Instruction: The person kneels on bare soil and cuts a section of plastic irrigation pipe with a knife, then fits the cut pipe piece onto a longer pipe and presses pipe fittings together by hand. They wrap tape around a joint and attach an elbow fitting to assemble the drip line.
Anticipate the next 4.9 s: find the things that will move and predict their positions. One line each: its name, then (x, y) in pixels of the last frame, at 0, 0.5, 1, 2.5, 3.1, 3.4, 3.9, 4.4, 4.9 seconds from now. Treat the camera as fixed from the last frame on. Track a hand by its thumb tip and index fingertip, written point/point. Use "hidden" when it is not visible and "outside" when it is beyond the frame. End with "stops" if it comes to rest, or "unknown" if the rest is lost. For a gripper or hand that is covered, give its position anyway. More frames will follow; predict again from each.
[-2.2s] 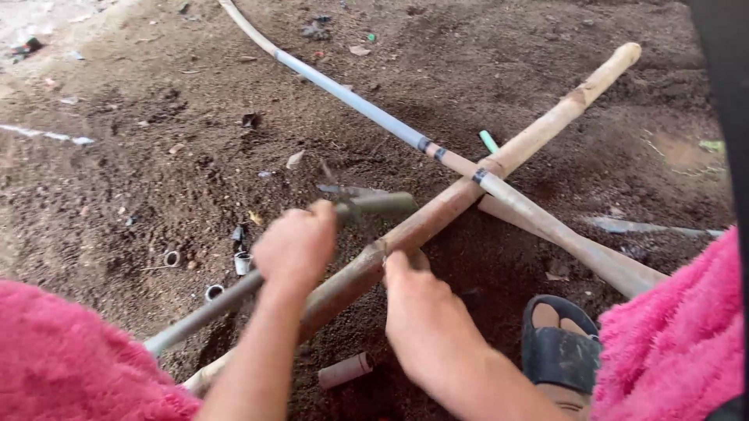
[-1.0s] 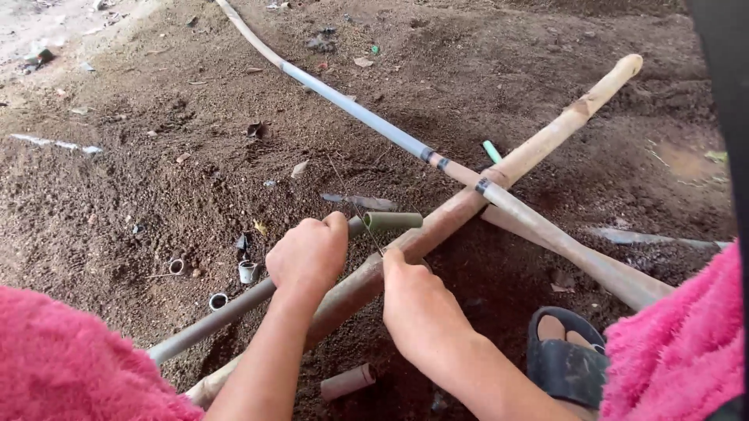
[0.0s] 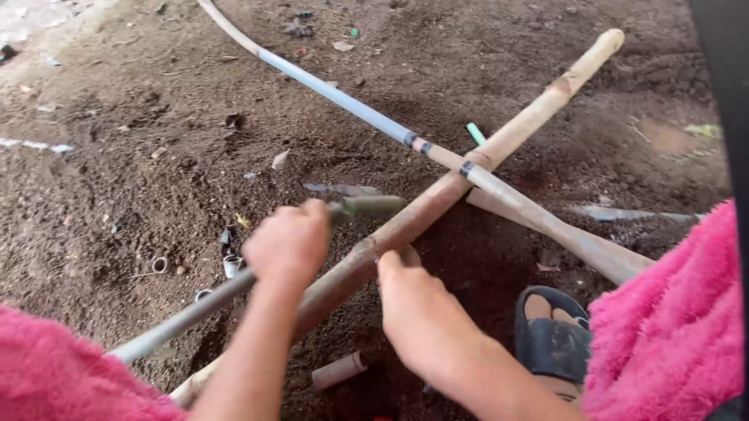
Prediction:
long grey-green hose: (211, 302) (218, 290) (222, 287) (247, 329) (253, 327) (251, 325) (250, 319) (255, 318) (231, 313)
saw-blade knife with wrapped handle: (389, 206) (414, 170) (401, 235) (398, 288) (398, 284) (395, 282) (379, 251) (384, 237) (369, 248)
short green hose piece: (373, 206) (378, 175) (378, 173) (397, 239) (391, 233) (389, 233) (397, 221) (408, 221) (382, 211)
left hand: (310, 198)/(315, 246) (316, 186)/(324, 221) (307, 179)/(329, 221) (343, 255)/(347, 283) (334, 246)/(333, 273) (333, 239)/(332, 258) (334, 224)/(334, 260) (338, 212)/(350, 256) (312, 205)/(325, 250)
right hand: (398, 289)/(392, 276) (430, 215)/(427, 239) (422, 266)/(430, 281) (421, 331)/(430, 353) (422, 321)/(423, 342) (412, 311)/(418, 312) (402, 288)/(407, 287) (395, 267)/(401, 269) (382, 279)/(388, 292)

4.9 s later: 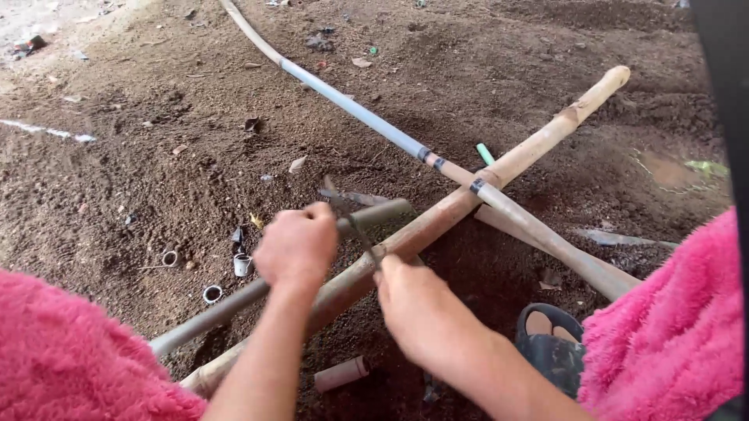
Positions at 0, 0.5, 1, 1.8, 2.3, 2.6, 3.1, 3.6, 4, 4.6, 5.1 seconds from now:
long grey-green hose: (228, 306) (221, 304) (239, 311) (232, 306) (214, 287) (215, 286) (220, 295) (214, 300) (218, 291) (213, 287) (217, 300)
saw-blade knife with wrapped handle: (369, 248) (362, 259) (378, 239) (377, 234) (384, 232) (380, 262) (380, 256) (374, 256) (398, 221) (394, 254) (387, 249)
short green hose piece: (382, 213) (364, 211) (400, 222) (394, 214) (360, 191) (362, 189) (377, 204) (372, 210) (369, 199) (365, 192) (379, 221)
left hand: (313, 204)/(323, 248) (303, 207)/(314, 244) (326, 206)/(337, 247) (318, 195)/(334, 229) (284, 176)/(307, 212) (285, 177)/(305, 213) (302, 184)/(325, 222) (309, 197)/(323, 221) (303, 180)/(325, 211) (289, 169)/(313, 207) (309, 191)/(329, 224)
right hand: (380, 278)/(385, 291) (374, 287)/(380, 305) (385, 270)/(390, 283) (377, 258)/(378, 283) (385, 253)/(386, 278) (381, 283)/(395, 310) (381, 274)/(390, 304) (378, 265)/(384, 306) (395, 236)/(407, 281) (400, 271)/(411, 308) (388, 267)/(398, 297)

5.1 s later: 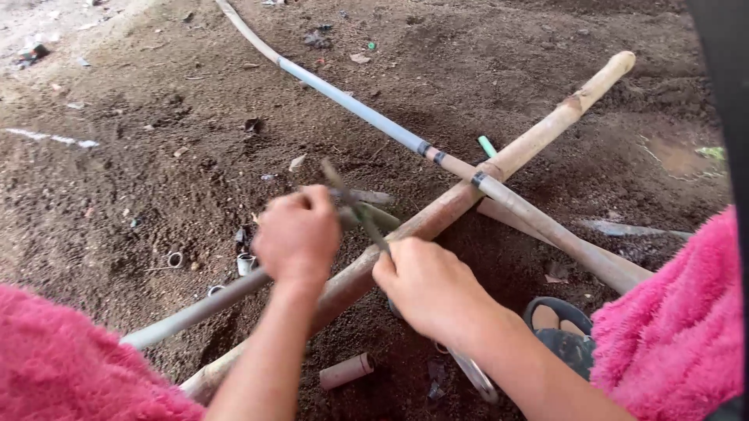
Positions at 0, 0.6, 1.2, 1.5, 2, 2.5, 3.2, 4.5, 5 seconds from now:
long grey-green hose: (217, 302) (204, 288) (218, 309) (218, 301) (216, 285) (244, 302) (225, 305) (207, 289) (215, 292)
saw-blade knife with wrapped handle: (384, 246) (388, 233) (369, 244) (371, 246) (379, 237) (387, 229) (375, 226) (371, 263) (401, 216)
short green hose piece: (377, 218) (340, 209) (362, 235) (368, 220) hidden hidden hidden (324, 219) (346, 205)
left hand: (305, 189)/(327, 222) (263, 177)/(291, 213) (309, 196)/(330, 221) (306, 188)/(325, 208) (294, 166)/(313, 204) (327, 184)/(348, 222) (315, 187)/(336, 222) (292, 183)/(312, 206) (304, 173)/(324, 200)
right hand: (385, 263)/(396, 293) (383, 247)/(385, 275) (371, 252)/(376, 271) (371, 253)/(372, 273) (379, 245)/(385, 252) (382, 256)/(375, 261) (376, 261)/(360, 261) (370, 268)/(366, 287) (394, 217)/(379, 252)

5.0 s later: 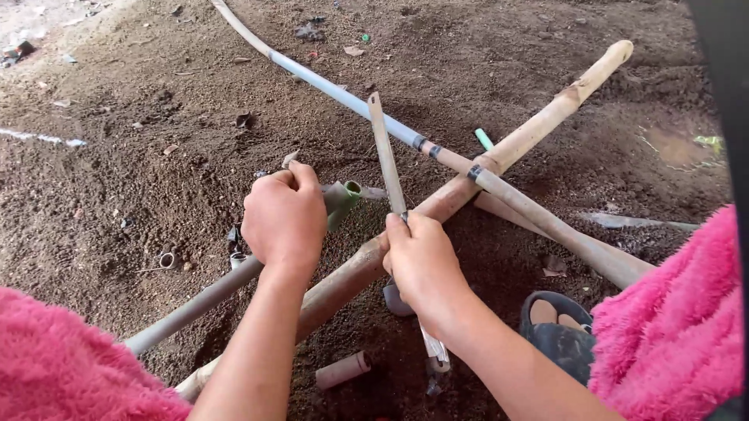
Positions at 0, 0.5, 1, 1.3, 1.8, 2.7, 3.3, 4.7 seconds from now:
long grey-green hose: (211, 295) (209, 301) (217, 306) (222, 308) (233, 317) (221, 308) (226, 329) (331, 188)
saw-blade knife with wrapped handle: (400, 213) (366, 235) (370, 225) (383, 246) (386, 241) (400, 230) (399, 228) (623, 171)
short green hose piece: (343, 203) (337, 214) (388, 187) (387, 182) (387, 170) (365, 228) stops
left hand: (299, 171)/(321, 198) (297, 177)/(317, 205) (309, 186)/(329, 211) (315, 191)/(334, 219) (327, 206)/(330, 241) (325, 189)/(337, 221) (127, 292)/(97, 309) (293, 177)/(310, 180)
right hand: (393, 215)/(379, 250) (374, 202)/(343, 225) (380, 208)/(379, 227) (370, 214)/(368, 205) (376, 226)/(374, 211) (393, 194)/(383, 207) (369, 203)/(386, 221) (616, 161)/(590, 162)

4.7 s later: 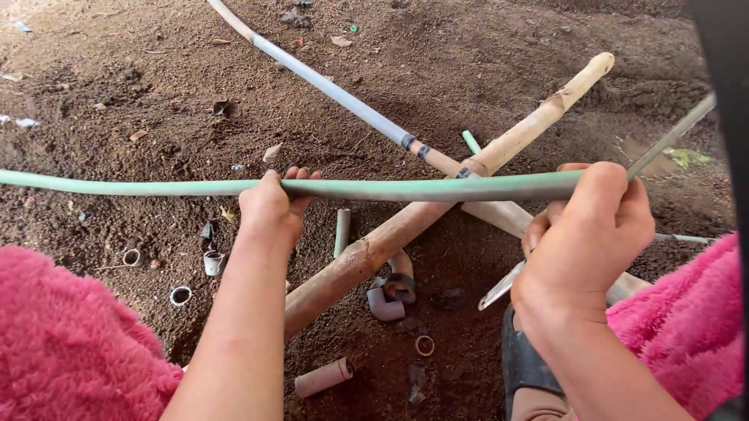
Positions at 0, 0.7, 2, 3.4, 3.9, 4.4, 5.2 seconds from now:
long grey-green hose: (304, 187) (266, 169) (240, 277) (201, 306) (358, 271) (329, 240) (324, 259)
saw-blade knife with wrapped handle: (609, 187) (513, 275) (517, 211) (482, 222) (553, 226) (475, 247) (463, 250)
left hand: (264, 171)/(283, 175) (236, 134)/(267, 148) (271, 262)/(261, 261) (427, 238)/(431, 248) (477, 255)/(474, 232) (417, 189)/(410, 199) (432, 173)/(425, 198)
right hand: (603, 176)/(576, 175) (504, 264)/(506, 259) (508, 210)/(491, 201) (473, 217)/(458, 215) (540, 220)/(519, 223) (474, 250)/(465, 259) (468, 242)/(449, 245)

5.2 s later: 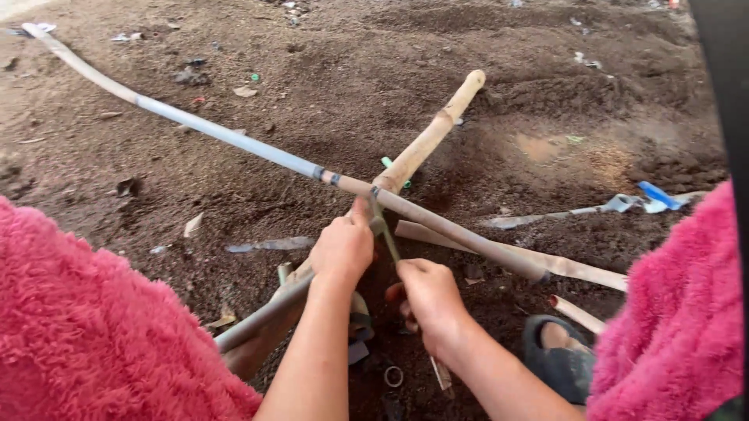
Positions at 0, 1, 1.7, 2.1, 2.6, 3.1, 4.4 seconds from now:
long grey-green hose: (267, 316) (264, 310) (243, 336) (244, 341) (243, 338) (242, 337) (223, 334)
saw-blade knife with wrapped handle: (404, 275) (399, 242) (385, 253) (450, 282) (414, 268) (412, 271) (422, 319)
long blue and beige pipe with taped joints: (318, 172) (318, 172) (318, 172) (318, 172) (318, 172) (318, 172) (302, 182)
left hand: (360, 205)/(361, 227) (358, 212)/(357, 238) (353, 226)/(350, 253) (361, 230)/(359, 256) (355, 228)/(354, 254) (355, 226)/(352, 253) (359, 218)/(361, 249)
right hand: (407, 266)/(390, 272) (399, 241)/(392, 238) (383, 255)/(385, 242) (431, 230)/(431, 228) (400, 236)/(384, 238) (400, 241)/(389, 247) (434, 296)/(443, 285)

